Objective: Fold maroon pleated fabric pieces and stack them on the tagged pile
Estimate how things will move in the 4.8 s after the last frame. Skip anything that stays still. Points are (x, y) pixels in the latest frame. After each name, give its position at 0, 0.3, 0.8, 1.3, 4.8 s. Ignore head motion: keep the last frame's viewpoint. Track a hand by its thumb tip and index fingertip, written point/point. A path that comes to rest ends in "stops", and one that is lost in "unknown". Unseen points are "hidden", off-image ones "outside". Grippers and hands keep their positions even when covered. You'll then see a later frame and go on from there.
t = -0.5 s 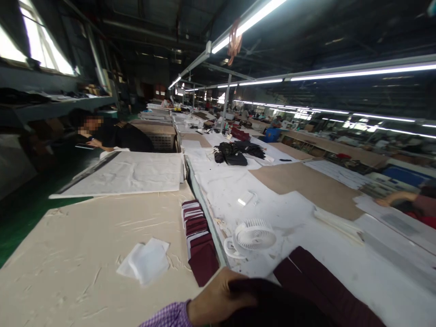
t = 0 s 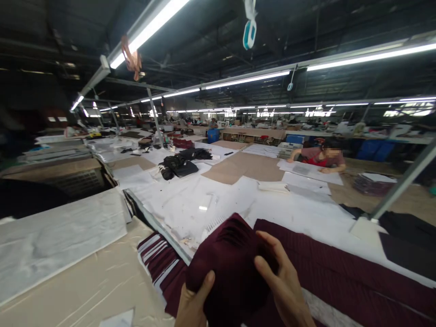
stack of maroon fabric pieces: (230, 271) (246, 264) (260, 286) (258, 288) hidden
left hand: (211, 267)/(210, 256) (227, 282)/(225, 273) (245, 269)/(242, 253) (218, 243)/(233, 238) unknown
right hand: (255, 250)/(255, 236) (260, 271)/(249, 261) (272, 275)/(259, 265) (264, 267)/(254, 259) unknown

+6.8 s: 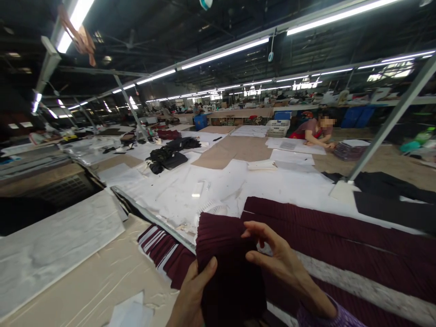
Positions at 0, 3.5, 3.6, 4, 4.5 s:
stack of maroon fabric pieces: (230, 271) (232, 256) (233, 260) (210, 255) (205, 256)
right hand: (245, 251)/(244, 226) (241, 250)/(240, 240) (239, 243)/(236, 233) (232, 234)/(235, 213) (222, 240)/(221, 229)

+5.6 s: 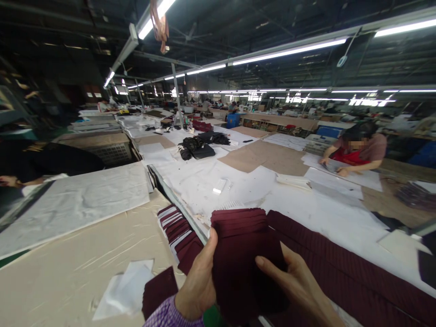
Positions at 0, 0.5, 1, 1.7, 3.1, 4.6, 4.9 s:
stack of maroon fabric pieces: (247, 265) (245, 269) (243, 275) (238, 267) (232, 260) (231, 268) (233, 281)
left hand: (217, 229)/(244, 235) (237, 255)/(237, 242) (233, 266)/(239, 244) (228, 255)/(231, 239) (222, 245)/(225, 234) (219, 255)/(223, 242) (228, 270)/(239, 252)
right hand: (256, 255)/(251, 249) (262, 255)/(262, 239) (257, 264)/(255, 244) (257, 257)/(253, 267) (246, 256)/(240, 242) (251, 262)/(249, 249) (245, 267)/(245, 247)

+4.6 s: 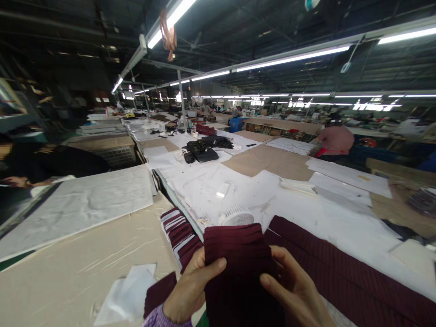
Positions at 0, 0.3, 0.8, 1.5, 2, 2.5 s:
stack of maroon fabric pieces: (240, 275) (243, 288) (238, 268) (243, 265) stops
left hand: (228, 261)/(231, 247) (237, 276)/(248, 258) (223, 251)/(225, 244) (217, 222)/(232, 222) (213, 219)/(228, 222) (232, 249)/(230, 226)
right hand: (262, 269)/(258, 256) (255, 274)/(255, 254) (258, 273)/(247, 253) (258, 260)/(255, 267) (255, 259)/(252, 265) (259, 259)/(256, 265)

